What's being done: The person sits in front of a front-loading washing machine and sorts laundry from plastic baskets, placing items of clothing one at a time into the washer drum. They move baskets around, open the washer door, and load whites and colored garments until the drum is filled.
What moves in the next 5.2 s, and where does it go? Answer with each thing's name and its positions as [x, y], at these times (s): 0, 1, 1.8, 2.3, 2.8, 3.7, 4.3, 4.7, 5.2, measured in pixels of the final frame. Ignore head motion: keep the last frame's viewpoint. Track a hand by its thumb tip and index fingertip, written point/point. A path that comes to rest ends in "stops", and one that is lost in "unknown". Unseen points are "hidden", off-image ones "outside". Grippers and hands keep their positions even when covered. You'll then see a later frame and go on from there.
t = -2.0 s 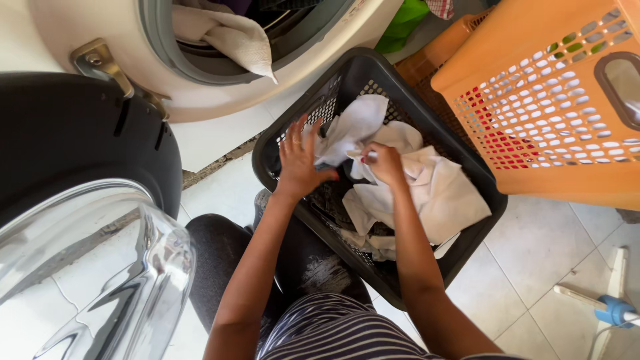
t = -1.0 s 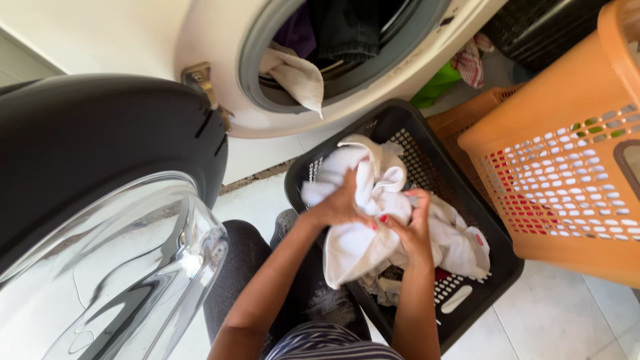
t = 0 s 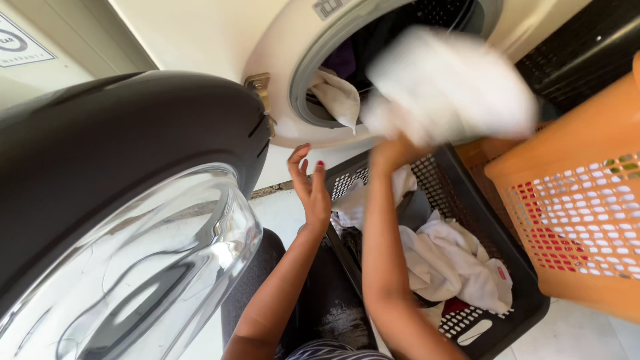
crumpled white garment: [455, 265] [439, 256] [388, 233] [401, 210] [356, 68] [350, 91] stops
bunch of off-white clothes: hidden hidden [459, 249] [459, 249] [459, 249] [385, 248] [370, 240] [390, 224] [439, 86]
left hand: [325, 167]/[311, 147] [373, 237]/[387, 199] [382, 266]/[400, 205] [394, 224]/[374, 166] [350, 189]/[332, 165] [373, 255]/[382, 218] [347, 242]/[356, 224] [382, 218]/[373, 195] [316, 172]/[311, 158]
right hand: [388, 118]/[393, 115] [375, 231]/[374, 225] [392, 266]/[412, 245] [404, 211]/[422, 189] [351, 79]/[351, 62] [400, 242]/[402, 238] [347, 221]/[357, 208] [416, 249]/[419, 210] [375, 114]/[407, 104]

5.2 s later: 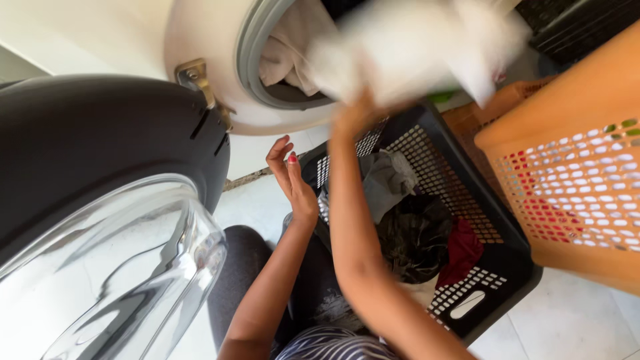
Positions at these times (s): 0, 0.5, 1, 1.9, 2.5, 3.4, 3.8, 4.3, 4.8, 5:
bunch of off-white clothes: [415, 52] [304, 71] [304, 71] [304, 71] [295, 42] [303, 49] [308, 53] [308, 53] [313, 35] [316, 27]
light blue-gray garment: [385, 180] [377, 192] [420, 225] outside outside hidden hidden hidden hidden outside
dark gray mottled garment: [415, 238] [415, 238] [415, 238] [415, 238] [415, 238] [401, 231] [402, 222] [378, 203] [377, 15] hidden
left hand: [291, 157]/[285, 142] [337, 175]/[328, 155] [346, 195]/[351, 161] [352, 175]/[341, 159] [347, 171]/[334, 145] [355, 201]/[355, 170] [373, 220]/[380, 204] [367, 189]/[370, 177] [296, 162]/[286, 158] [301, 166]/[291, 156]
right hand: [351, 86]/[385, 72] [367, 198]/[383, 176] [470, 244]/[494, 210] [382, 54]/[391, 29] [296, 20]/outside [372, 246]/[378, 225] [420, 217]/[441, 197] [376, 220]/[378, 202] [354, 32]/[350, 26] outside

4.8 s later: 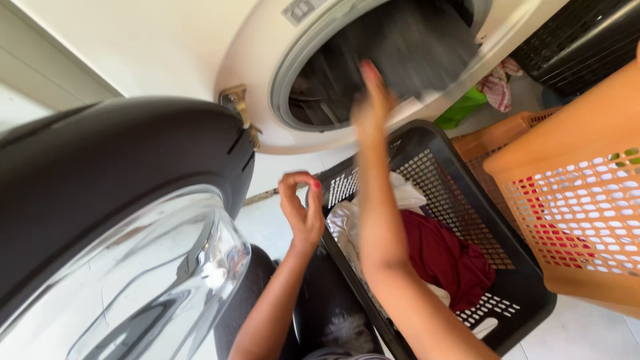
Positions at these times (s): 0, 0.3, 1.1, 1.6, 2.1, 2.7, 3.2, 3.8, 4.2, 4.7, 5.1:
dark red garment: [445, 258] [445, 258] [434, 258] [399, 227] [390, 194] [348, 156] [368, 114] [397, 54] stops
long cream garment: [350, 230] [350, 230] [350, 230] [350, 230] [402, 274] [388, 228] [410, 147] [365, 96] [363, 98] [339, 47] [336, 50]
left hand: [315, 180]/[306, 176] [318, 185]/[310, 175] [367, 218]/[358, 187] [353, 228]/[356, 216] [374, 212]/[372, 189] [371, 216]/[376, 203] [341, 177]/[336, 158] [350, 190]/[339, 169] [339, 177]/[330, 158] [339, 187]/[333, 165] [337, 199]/[336, 182]
right hand: [372, 66]/[368, 61] [264, 23]/[274, 2] [431, 262]/[433, 249] [463, 260]/[492, 244] [409, 290]/[409, 272] [405, 253]/[423, 215] [425, 166]/[424, 155] [379, 2]/outside [355, 161]/[374, 138] [282, 64]/[282, 41] [414, 192]/[422, 191]

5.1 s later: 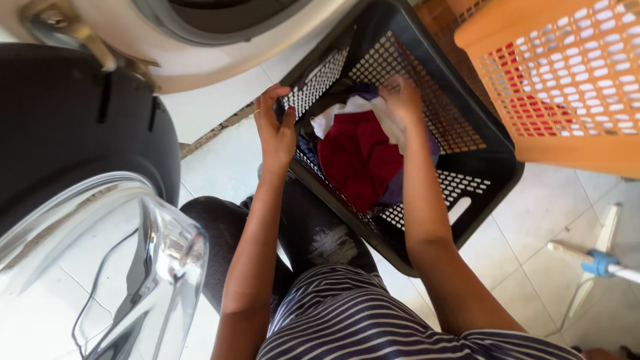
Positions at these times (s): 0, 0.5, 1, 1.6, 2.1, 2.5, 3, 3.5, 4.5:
bunch of red, purple and white clothes: [365, 155] [359, 160] [365, 122] outside outside outside stops
bunch of patterned and light blue clothes: hidden [355, 171] [355, 171] [355, 171] [355, 171] [355, 171] [368, 140] [379, 138] hidden
left hand: [291, 115]/[285, 96] [356, 176]/[356, 127] [323, 116]/[319, 98] [326, 118]/[294, 88] [292, 110]/[274, 86] [306, 103]/[293, 60] [331, 141]/[328, 103] [352, 136]/[352, 110] [293, 103]/[267, 70]
right hand: [376, 84]/[384, 81] [369, 160]/[374, 132] [414, 112]/[397, 94] outside outside [368, 35]/[362, 21] [363, 156]/[372, 137] [395, 140]/[423, 80] unknown

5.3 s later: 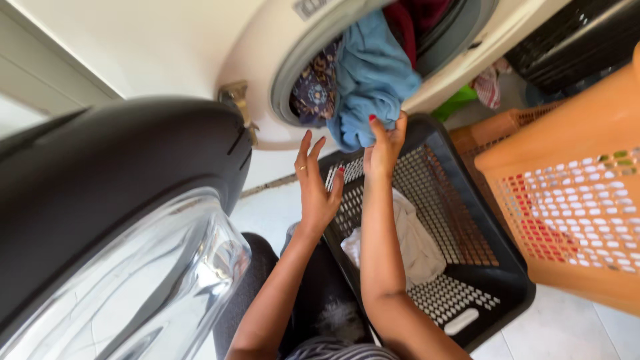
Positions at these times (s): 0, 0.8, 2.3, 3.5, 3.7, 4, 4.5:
bunch of patterned and light blue clothes: [358, 82] [339, 69] [314, 76] [314, 76] [314, 76] [314, 76] [350, 63]
bunch of white cloths: [410, 240] [410, 240] [391, 195] [397, 182] [387, 118] [341, 24] [345, 39]
left hand: [339, 170]/[322, 139] [332, 176]/[330, 148] [346, 212]/[337, 175] [351, 183]/[336, 160] [320, 168]/[301, 141] [315, 167]/[305, 150] [319, 171]/[308, 148]
right hand: [363, 117]/[382, 99] [323, 99]/[310, 94] [405, 251]/[420, 236] [394, 229]/[398, 181] [388, 147]/[400, 115] [286, 4]/outside [281, 42]/[276, 21]

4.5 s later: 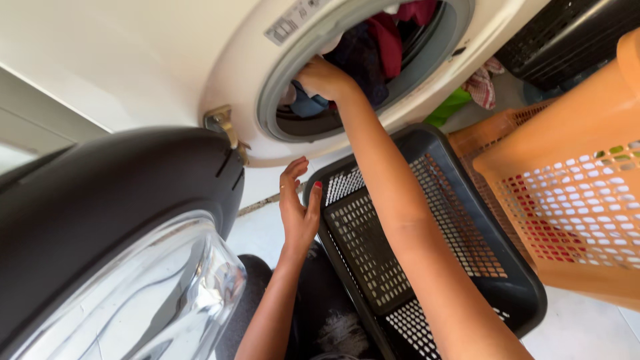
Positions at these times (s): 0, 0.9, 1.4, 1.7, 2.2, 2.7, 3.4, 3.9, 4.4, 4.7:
black plastic laundry basket: [422, 245] [424, 235] [449, 282] outside outside stops
round washer door with glass window: [122, 252] [122, 252] [122, 252] [122, 252] [122, 252] [122, 252] [267, 237] [361, 168] [386, 124] [365, 128]
left hand: [318, 186]/[305, 165] [337, 197]/[330, 170] [355, 237]/[346, 215] [380, 322]/[366, 290] outside/[424, 345] [328, 345]/[309, 278] outside/[161, 344] outside outside/[178, 237] [174, 117]/outside
right hand: [273, 64]/[267, 45] [336, 222]/[350, 209] outside/[416, 355] outside outside outside outside [512, 265]/[490, 169] [501, 97]/outside [487, 80]/outside

